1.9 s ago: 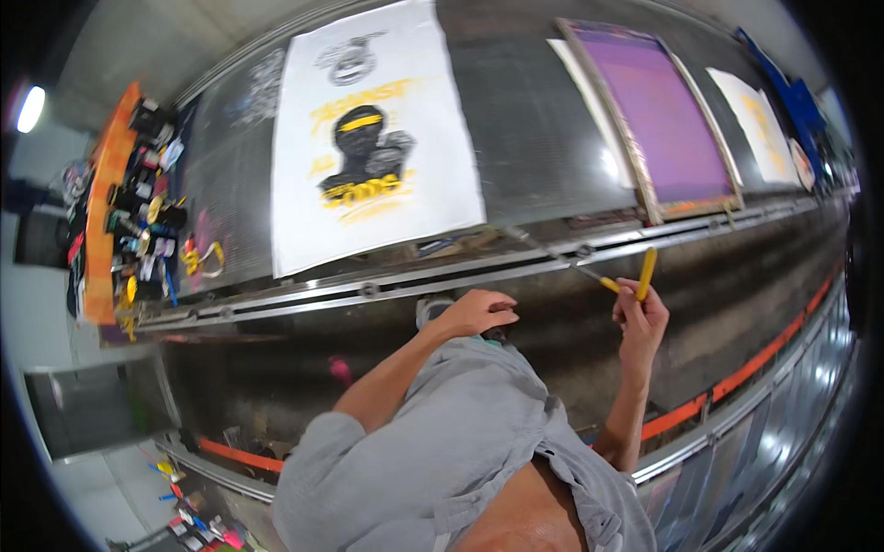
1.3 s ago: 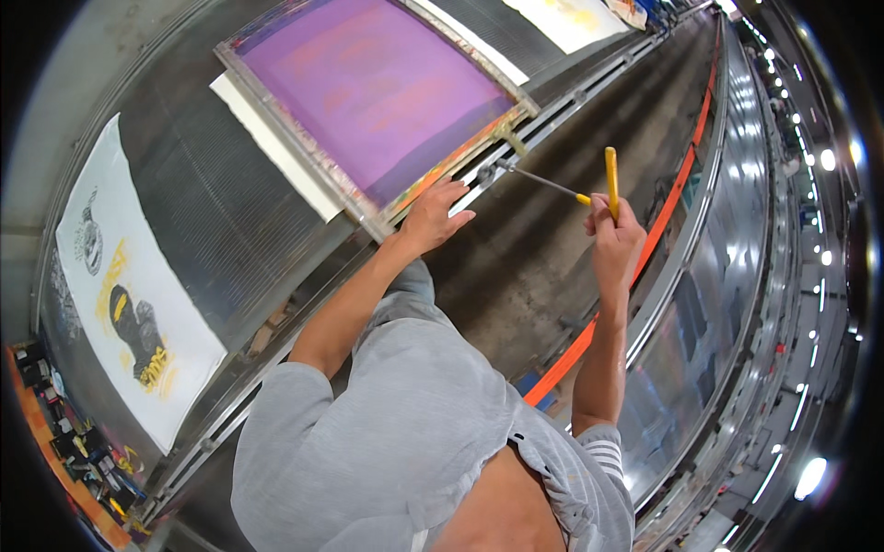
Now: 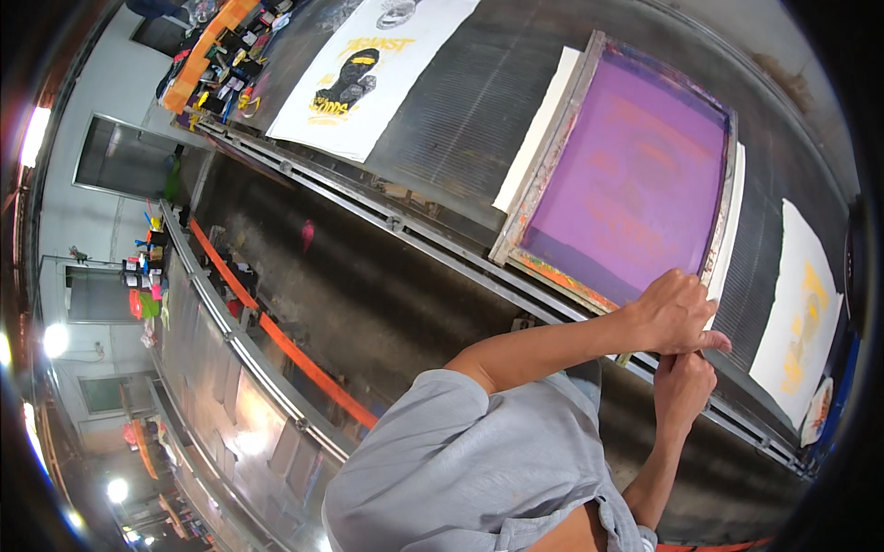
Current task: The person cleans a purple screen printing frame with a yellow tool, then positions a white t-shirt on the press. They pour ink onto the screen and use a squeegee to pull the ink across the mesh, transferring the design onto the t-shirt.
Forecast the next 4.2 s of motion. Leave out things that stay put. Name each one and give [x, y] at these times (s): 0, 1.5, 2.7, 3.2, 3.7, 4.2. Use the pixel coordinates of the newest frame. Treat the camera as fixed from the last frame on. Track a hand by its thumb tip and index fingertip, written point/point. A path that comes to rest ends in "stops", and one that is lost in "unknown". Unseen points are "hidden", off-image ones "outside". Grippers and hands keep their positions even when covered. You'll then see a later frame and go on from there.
yellow T-handle socket wrench: hidden [649, 368] [693, 361] [676, 355] [665, 370] [701, 359]
left hand: [714, 350]/[695, 312] [615, 329]/[636, 316] [627, 314]/[618, 309] [687, 329]/[689, 322] [722, 374]/[732, 336] [610, 321]/[625, 309]
right hand: [674, 348]/[678, 353] [672, 365]/[663, 354] [702, 371]/[704, 368] [684, 361]/[692, 367] [660, 371]/[654, 349] [720, 347]/[701, 338]

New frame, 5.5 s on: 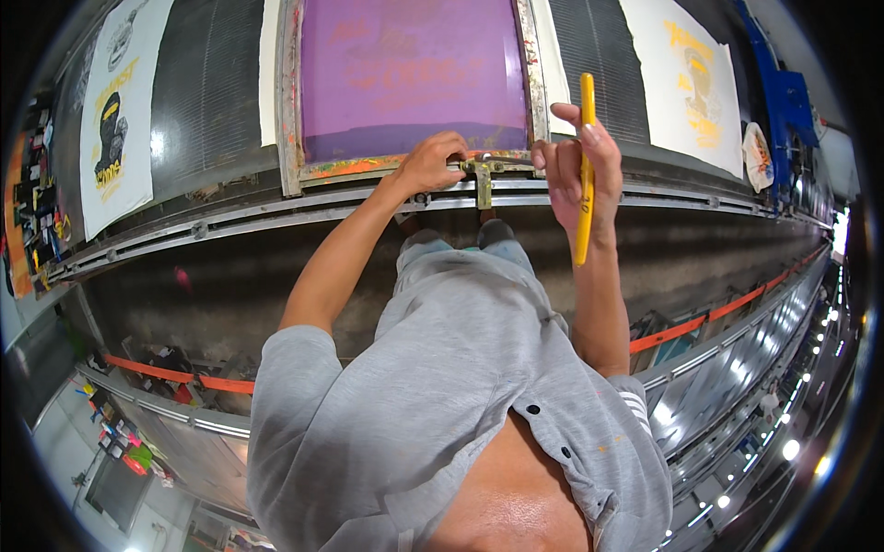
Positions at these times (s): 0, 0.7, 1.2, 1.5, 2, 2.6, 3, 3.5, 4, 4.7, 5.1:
yellow T-handle socket wrench: [550, 168] [508, 157] [516, 150] [485, 163] [494, 157] [585, 174] [561, 169] [531, 176] [488, 150] stops
left hand: [460, 171]/[463, 157] [458, 172]/[460, 157] [461, 171]/[463, 157] [457, 171]/[460, 157] [450, 170]/[458, 158] [410, 126]/[383, 95] [411, 126]/[387, 96] [454, 209]/[451, 156] [453, 209]/[449, 153] [447, 209]/[444, 154] [447, 209]/[444, 160]
right hand: [592, 126]/[551, 106] [521, 176]/[530, 172] [548, 132]/[514, 108] [521, 181]/[516, 162] [519, 163]/[534, 164] [620, 164]/[615, 172] [597, 156]/[591, 164] [568, 184]/[563, 181] [523, 112]/[501, 125] [536, 148]/[529, 130] [502, 137]/[503, 91]

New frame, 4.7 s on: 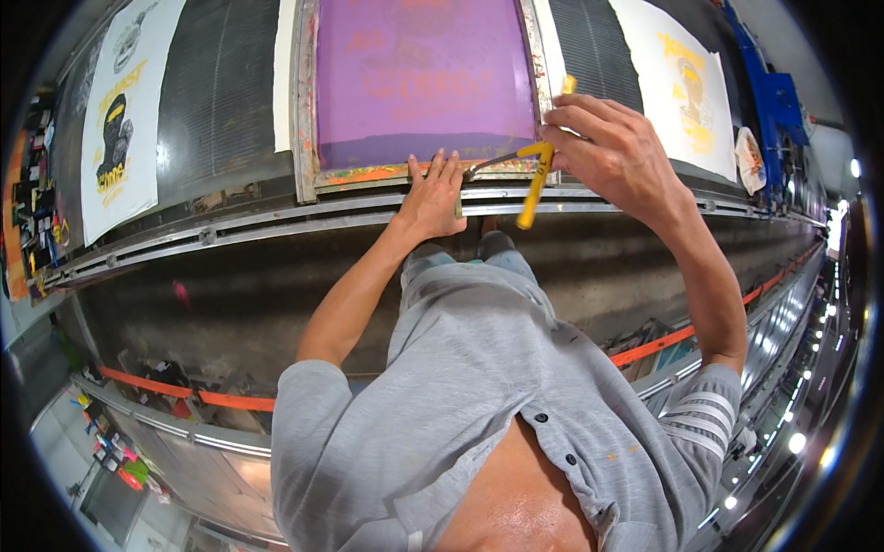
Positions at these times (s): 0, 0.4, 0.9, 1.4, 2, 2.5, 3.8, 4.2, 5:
yellow T-handle socket wrench: [518, 153] [514, 154] [477, 127] [486, 158] [456, 169] [490, 146] [467, 164] [462, 189] [413, 150]
left hand: [459, 218]/[455, 164] [459, 218]/[457, 170] [449, 221]/[454, 173] [451, 216]/[458, 173] [456, 221]/[463, 185] [436, 185]/[434, 164] [431, 183]/[434, 166] [462, 203]/[439, 153] [448, 204]/[414, 156]
right hand: [558, 152]/[551, 135] [525, 142]/[525, 99] [498, 157]/[495, 133] [492, 167]/[475, 154] [481, 168]/[491, 157] [518, 142]/[528, 135] [471, 174]/[480, 146] [477, 185]/[446, 167] [437, 176]/[452, 162]

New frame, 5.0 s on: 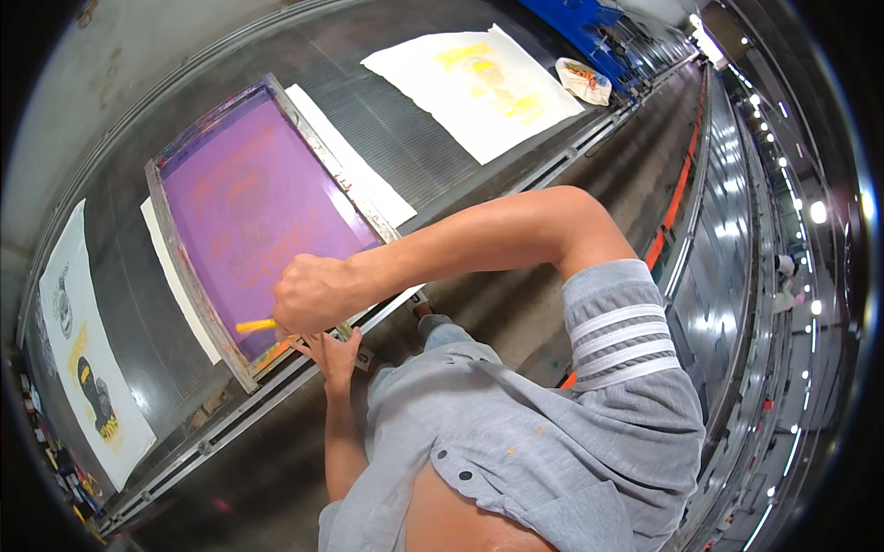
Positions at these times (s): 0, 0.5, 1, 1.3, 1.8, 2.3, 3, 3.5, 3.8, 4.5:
yellow T-handle socket wrench: [272, 326] [284, 317] [280, 330] [279, 328] [299, 354] [306, 355] [313, 341] [349, 275] [363, 283] [339, 314]
left hand: [355, 331]/[306, 313] [357, 332]/[311, 311] [356, 331]/[307, 316] [359, 331]/[321, 309] [230, 355]/[214, 341] [251, 317]/[231, 281] [269, 308]/[263, 276] [225, 353]/[229, 343] [276, 369]/[281, 365] [292, 270]/[293, 251]
right hand: [297, 332]/[303, 316] [288, 330]/[282, 319] [295, 326]/[299, 309] [288, 333]/[300, 315] [326, 364]/[321, 345] [331, 357]/[326, 349] [336, 356]/[325, 346] [364, 270]/[363, 271] [373, 280]/[374, 279] [356, 332]/[349, 325]

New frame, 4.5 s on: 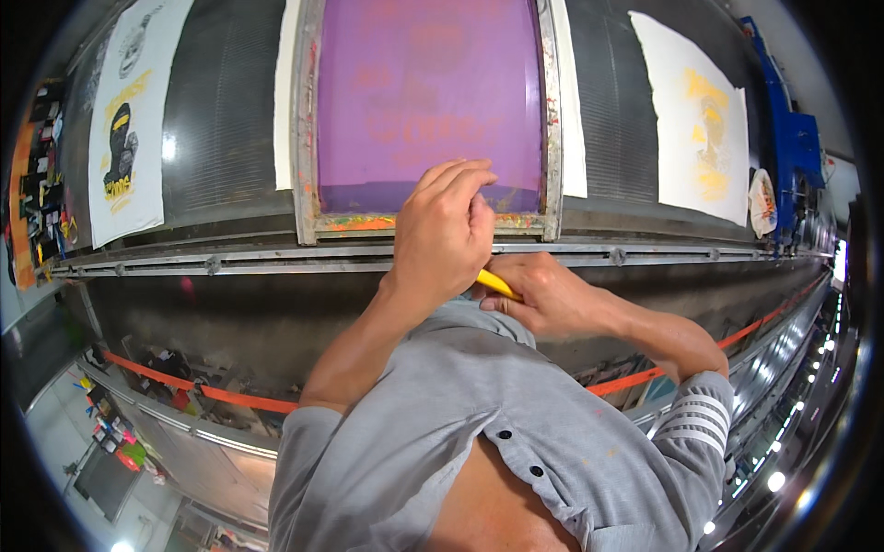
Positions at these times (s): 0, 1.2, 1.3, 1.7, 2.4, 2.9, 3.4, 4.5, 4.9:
yellow T-handle socket wrench: [489, 280] [680, 160] [643, 138] [706, 121] [586, 78] [593, 82] [585, 83] [595, 84] [583, 87]
purple screen printing frame: [431, 94] [431, 94] [431, 94] [431, 94] [417, 93] [419, 83] [422, 79] [438, 120] [425, 92]
left hand: [477, 198]/[490, 174] [279, 168]/[285, 164] [287, 156]/[293, 152] [284, 109]/[286, 108] [313, 101]/[288, 66] [309, 102]/[283, 68] [317, 100]/[289, 71] [423, 116]/[410, 66] [421, 104]/[404, 56]
right hand: [487, 304]/[482, 286] [747, 235]/[714, 249] [742, 207]/[702, 214] [722, 145]/[714, 126] [557, 97]/[572, 99] [564, 96]/[575, 97] [562, 103]/[570, 106] [571, 107]/[579, 111] [558, 106]/[565, 104]

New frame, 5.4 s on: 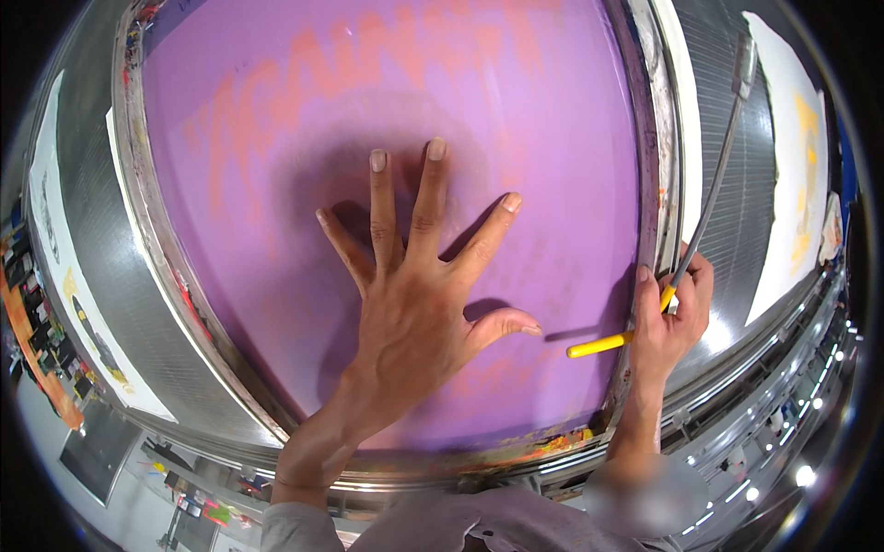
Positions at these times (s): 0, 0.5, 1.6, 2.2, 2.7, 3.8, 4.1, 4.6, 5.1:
yellow T-handle socket wrench: [700, 228] [704, 238] [720, 252] [708, 230] [708, 224] [726, 224] [726, 227] [706, 211] [568, 431]
purple screen printing frame: [407, 207] [404, 200] [402, 212] [415, 227] [413, 236] [410, 231] [410, 231] [411, 241] [395, 379]
left hand: [515, 328]/[500, 209] [528, 325]/[503, 208] [540, 327]/[505, 228] [495, 299]/[466, 212] [521, 394]/[497, 289] [516, 383]/[507, 287] [514, 383]/[494, 283] [510, 375]/[485, 279] [329, 427]/[313, 422]
right hand: [646, 273]/[660, 287] [644, 283]/[655, 278] [641, 297]/[655, 320] [646, 272]/[658, 289] [649, 268]/[660, 271] [658, 274]/[666, 289] [655, 271]/[663, 289] [658, 257]/[659, 257] [590, 458]/[587, 435]

